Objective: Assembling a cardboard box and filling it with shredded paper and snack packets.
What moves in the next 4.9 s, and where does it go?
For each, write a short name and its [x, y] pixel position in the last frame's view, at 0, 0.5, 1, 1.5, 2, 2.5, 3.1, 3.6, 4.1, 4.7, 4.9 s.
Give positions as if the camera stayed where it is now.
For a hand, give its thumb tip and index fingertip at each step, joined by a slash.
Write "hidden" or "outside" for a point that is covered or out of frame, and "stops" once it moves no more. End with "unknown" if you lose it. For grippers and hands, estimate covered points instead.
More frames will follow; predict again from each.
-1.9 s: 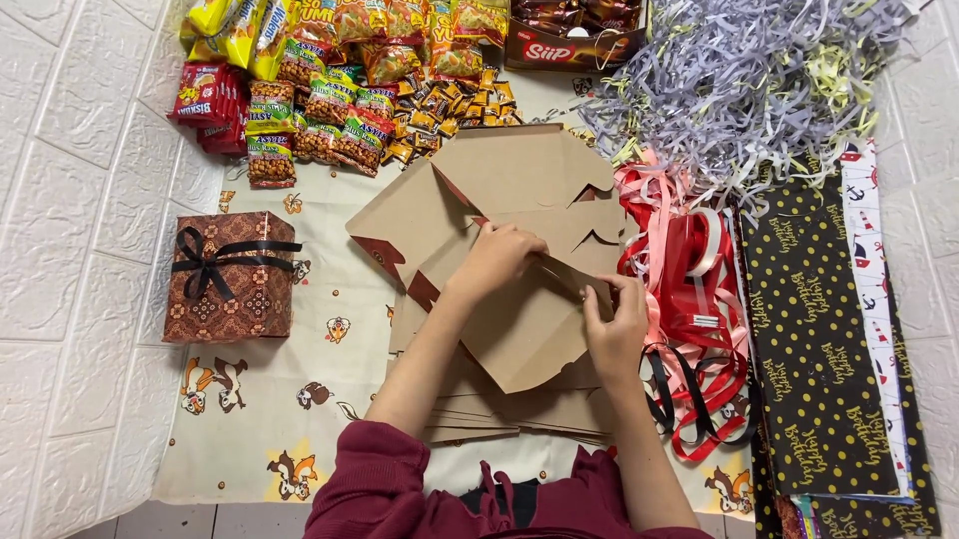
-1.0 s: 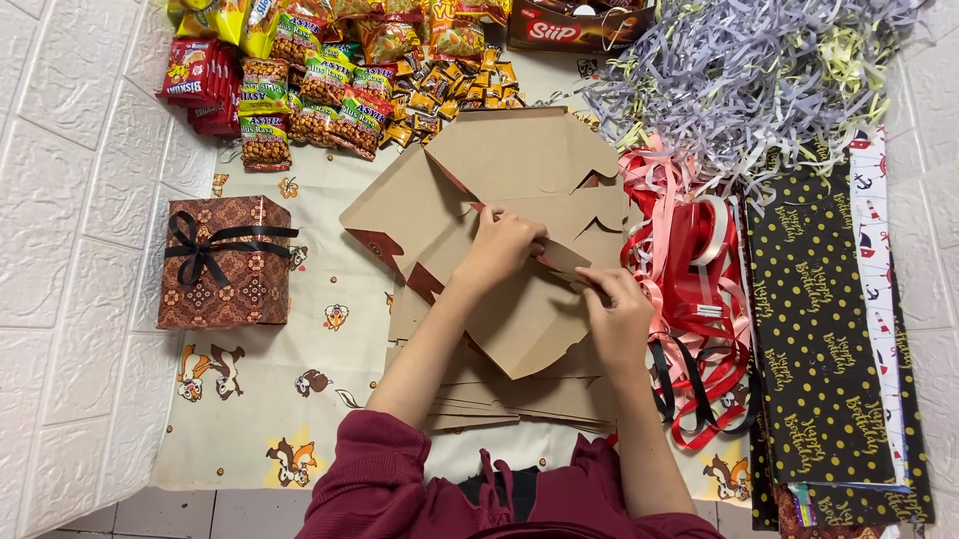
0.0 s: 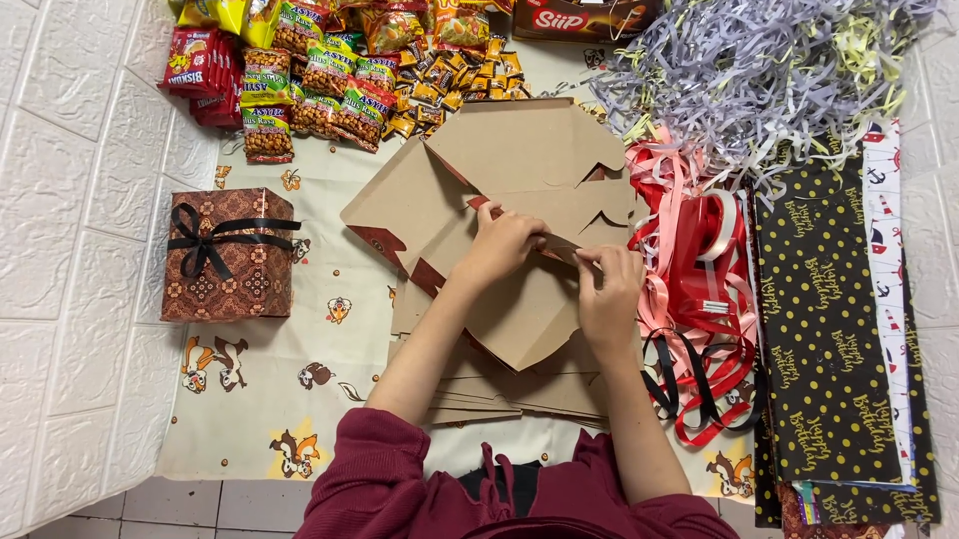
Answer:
brown cardboard box with red patterned flap: [479, 255] [479, 252] [478, 251] [478, 250] [493, 238] [543, 206] [537, 212] [535, 210] [531, 210] [534, 211] [544, 205]
left hand: [541, 241]/[542, 245] [542, 240]/[550, 242] [556, 222]/[559, 217] [555, 243]/[554, 239] [522, 217]/[534, 202] [491, 262]/[471, 227] [471, 264]/[458, 233] [472, 262]/[464, 230] [465, 259]/[464, 228] [459, 259]/[458, 229] [457, 259]/[455, 237]
right hand: [576, 258]/[579, 261] [579, 262]/[574, 259] [575, 262]/[565, 245] [551, 256]/[557, 222] [603, 253]/[584, 231] [627, 270]/[635, 239] [606, 263]/[603, 247] [573, 222]/[576, 202] [501, 183]/[503, 161] [497, 208]/[498, 192] [485, 229]/[489, 214]

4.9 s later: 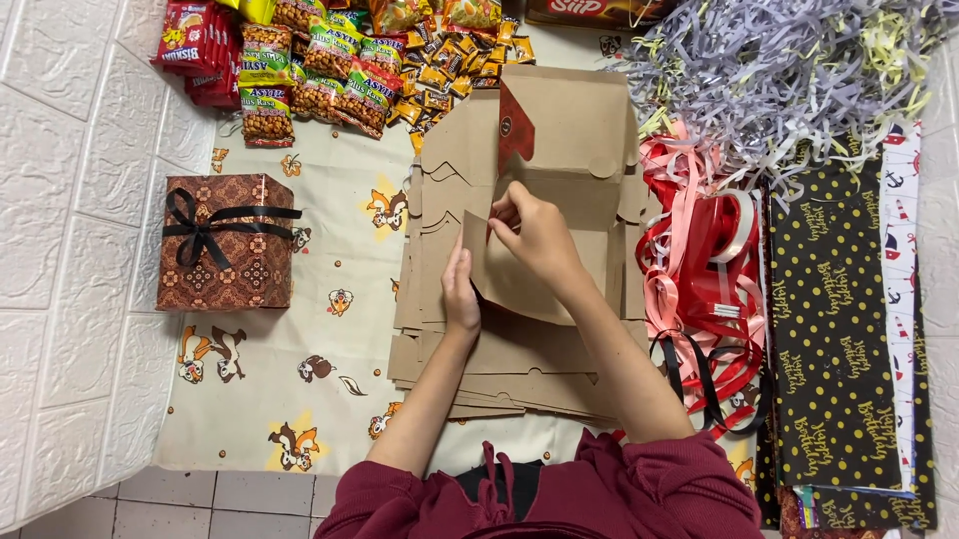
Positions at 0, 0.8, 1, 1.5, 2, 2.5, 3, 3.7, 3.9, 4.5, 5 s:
brown cardboard box with red patterned flap: [554, 202] [570, 197] [569, 196] [572, 202] [571, 207] [565, 220] [567, 210] stops
left hand: [462, 255]/[460, 231] [489, 238]/[492, 204] [489, 238]/[491, 204] [490, 239]/[487, 202] [495, 238]/[493, 204] [501, 243]/[507, 212] [497, 243]/[503, 212] [498, 244]/[505, 213] [499, 244]/[506, 213] [499, 244]/[506, 214] [494, 246]/[490, 205]
right hand: [493, 225]/[498, 210] [496, 236]/[504, 231] [495, 237]/[503, 238] [508, 255]/[510, 257] [522, 236]/[515, 232] [539, 211]/[528, 183] [602, 206]/[595, 188] [649, 243]/[655, 220] [652, 244]/[648, 214] [636, 233]/[637, 236] [634, 246]/[635, 206]

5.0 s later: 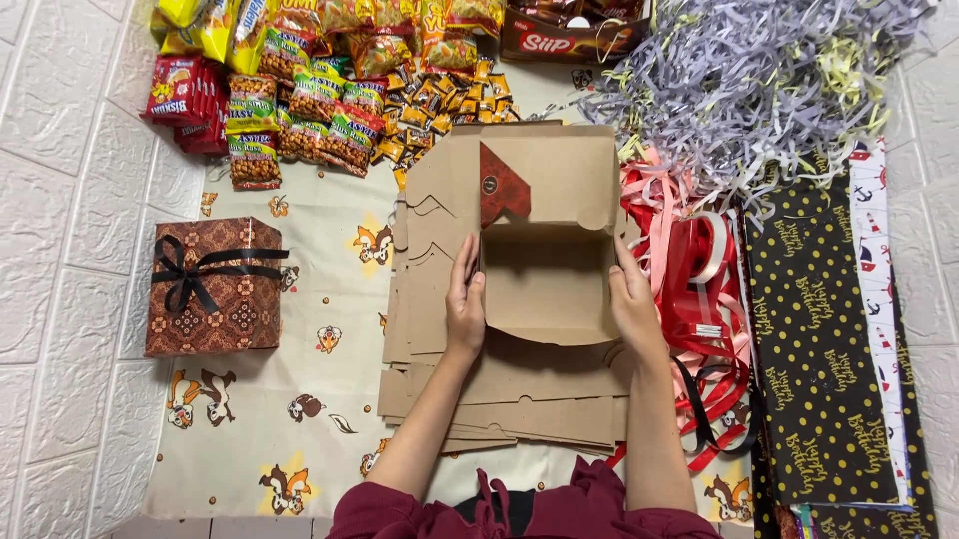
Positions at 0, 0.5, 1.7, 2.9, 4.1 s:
brown cardboard box with red patterned flap: [548, 240] [533, 218] stops
left hand: [477, 277]/[472, 237] [475, 249]/[467, 209] [512, 233]/[525, 195] [466, 231]/[453, 200] [662, 171]/[685, 165]
right hand: [614, 272]/[613, 232] [599, 243]/[601, 209] [544, 208]/[531, 180] [611, 212]/[618, 187] [707, 61]/outside

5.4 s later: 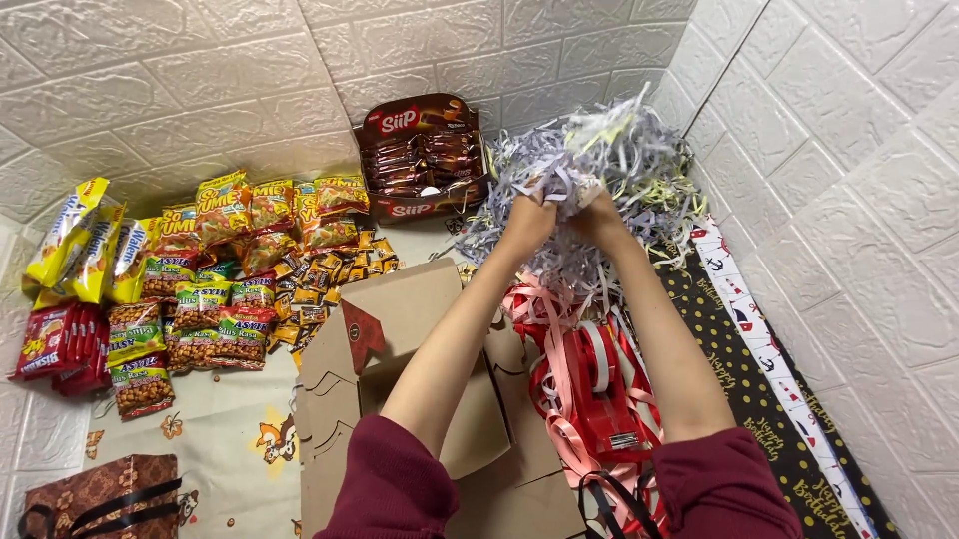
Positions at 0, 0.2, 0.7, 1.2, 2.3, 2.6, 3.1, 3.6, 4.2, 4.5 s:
large clump of lilac shredded paper: [566, 172] [548, 158] [436, 91] [363, 247] [430, 433] [417, 443] [444, 419] [433, 428] [436, 414] [429, 414]
left hand: [557, 205]/[559, 195] [535, 187]/[538, 173] [461, 113]/[473, 129] [390, 261]/[399, 283] [442, 452]/[415, 389] [398, 462]/[382, 412] [440, 458]/[432, 430] [412, 457]/[400, 410] [443, 455]/[440, 422] [433, 451]/[431, 394]
right hand: [554, 234]/[560, 205] [571, 205]/[572, 192] [626, 213]/[603, 185] [614, 260]/[588, 216] [470, 405]/[450, 391] [451, 428]/[433, 412] [457, 436]/[441, 409] [465, 390]/[456, 378] [457, 449]/[449, 445] [464, 420]/[445, 414]

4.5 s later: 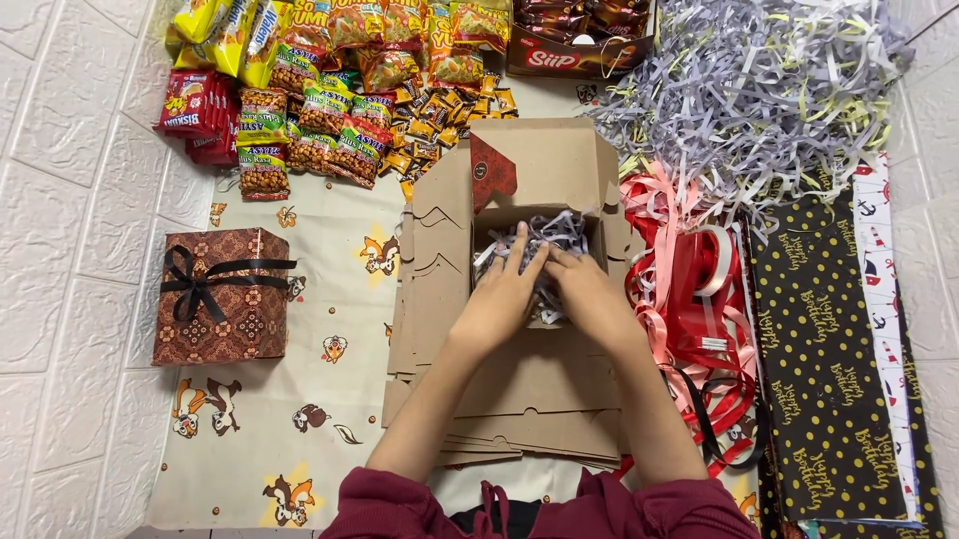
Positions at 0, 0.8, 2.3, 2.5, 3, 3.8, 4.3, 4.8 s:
small bunch of lilac and yellow paper strips: hidden hidden hidden [756, 151] [743, 165] [619, 152] [517, 228] [563, 239]
left hand: [527, 298]/[539, 247] [508, 306]/[532, 286] [556, 252]/[580, 238] [605, 240]/[629, 231] [683, 184]/[743, 117] [631, 111]/[636, 167] [431, 200]/[450, 236] [499, 236]/[509, 244]
right hand: [562, 280]/[543, 271] [551, 277]/[542, 266] [740, 179]/[778, 141] [742, 156]/[758, 141] [732, 173]/[736, 161] [667, 230]/[667, 239] [647, 223]/[636, 216] [721, 219]/[700, 213]

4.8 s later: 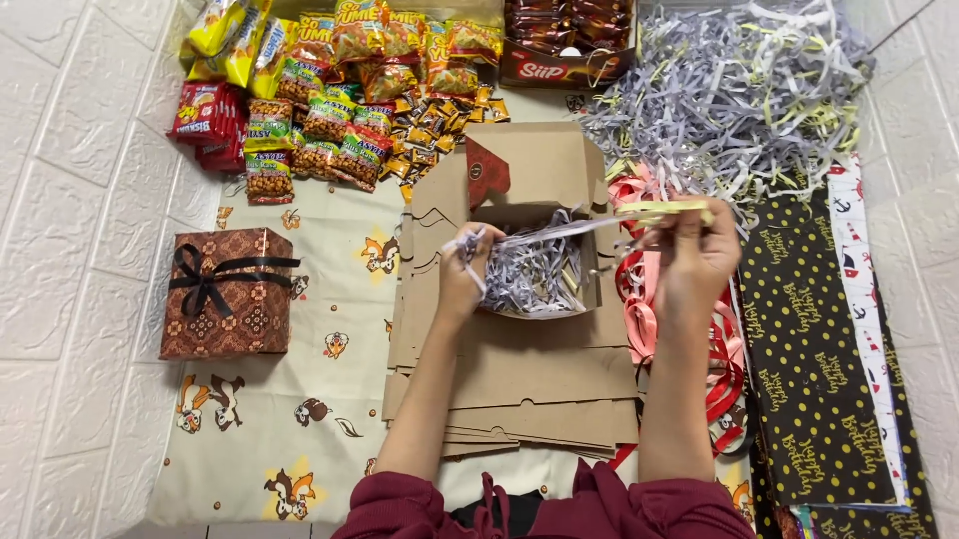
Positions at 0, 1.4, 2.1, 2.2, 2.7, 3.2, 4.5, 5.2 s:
small bunch of lilac and yellow paper strips: [554, 231] [531, 248] [532, 249] [535, 245] [531, 238] [531, 246] [527, 263] [529, 261]
left hand: [495, 230]/[504, 238] [510, 263]/[509, 216] [513, 251]/[526, 220] [508, 242]/[530, 222] [463, 247]/[466, 218] [485, 267]/[524, 240] [502, 292]/[520, 262] [485, 269]/[494, 250]
right hand: [700, 207]/[681, 203] [564, 256]/[554, 229] [536, 272]/[527, 244] [523, 289]/[519, 254] [599, 238]/[595, 226] [560, 271]/[550, 250] [549, 271]/[541, 252] [507, 307]/[490, 293]

